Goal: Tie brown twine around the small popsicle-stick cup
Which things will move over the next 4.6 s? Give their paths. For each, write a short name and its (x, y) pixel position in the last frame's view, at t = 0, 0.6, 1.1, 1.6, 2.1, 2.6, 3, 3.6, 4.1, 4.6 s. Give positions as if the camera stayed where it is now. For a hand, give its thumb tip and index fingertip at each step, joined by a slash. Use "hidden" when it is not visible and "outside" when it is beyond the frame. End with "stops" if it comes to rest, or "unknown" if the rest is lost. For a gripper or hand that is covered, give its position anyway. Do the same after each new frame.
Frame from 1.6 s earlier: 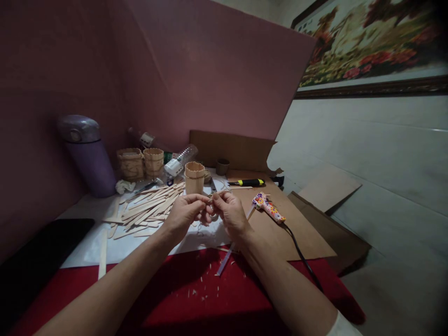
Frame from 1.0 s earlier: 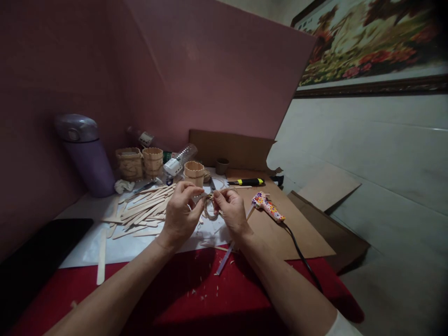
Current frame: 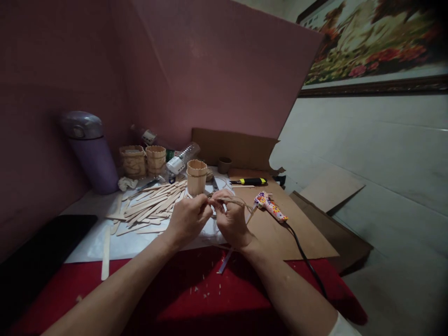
left hand: (208, 205)/(206, 214) (209, 203)/(208, 214) (211, 200)/(209, 213) (212, 199)/(209, 212) (209, 197)/(205, 210) (203, 194)/(196, 211) (215, 198)/(216, 198) (215, 200)/(213, 210) (215, 203)/(212, 210) (215, 204)/(217, 209)
right hand: (214, 199)/(210, 205) (215, 200)/(210, 206) (217, 202)/(211, 206) (217, 200)/(214, 205) (217, 199)/(214, 205) (227, 186)/(223, 196) (220, 190)/(219, 197) (218, 190)/(217, 198) (217, 190)/(215, 200) (226, 185)/(225, 196)

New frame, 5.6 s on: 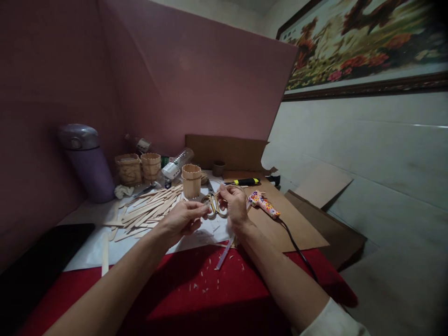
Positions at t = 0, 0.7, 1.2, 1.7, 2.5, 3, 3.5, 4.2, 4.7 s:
brown twine: (215, 194) (218, 193) (228, 190) (217, 195) (203, 197) stops
left hand: (213, 207)/(209, 213) (209, 214)/(202, 220) (206, 220)/(199, 224) (200, 208)/(202, 208) (201, 204)/(196, 200) (204, 205)/(199, 201) (205, 206)/(201, 201) (207, 204)/(202, 201) (203, 205)/(199, 199)
right hand: (220, 185)/(219, 194) (221, 181)/(219, 191) (239, 171)/(237, 181) (222, 182)/(223, 190) (198, 201)/(200, 208) stops

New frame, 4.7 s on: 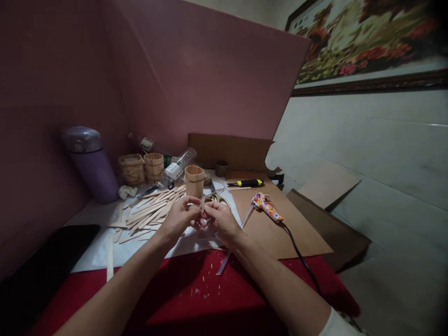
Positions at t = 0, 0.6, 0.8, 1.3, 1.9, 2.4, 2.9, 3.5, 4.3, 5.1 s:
left hand: (206, 210)/(202, 203) (207, 209)/(203, 203) (208, 208)/(204, 203) (207, 209)/(203, 202) (206, 210)/(203, 203) (195, 210)/(193, 201) (196, 204)/(192, 197) (204, 208)/(197, 200) (208, 206)/(203, 203) (210, 208)/(206, 214)
right hand: (202, 204)/(204, 211) (201, 205)/(204, 212) (201, 205)/(205, 213) (202, 205)/(205, 212) (204, 206)/(207, 210) (233, 184)/(234, 190) (223, 188)/(224, 199) (204, 203)/(208, 207) (208, 203)/(209, 208) (210, 203)/(209, 207)

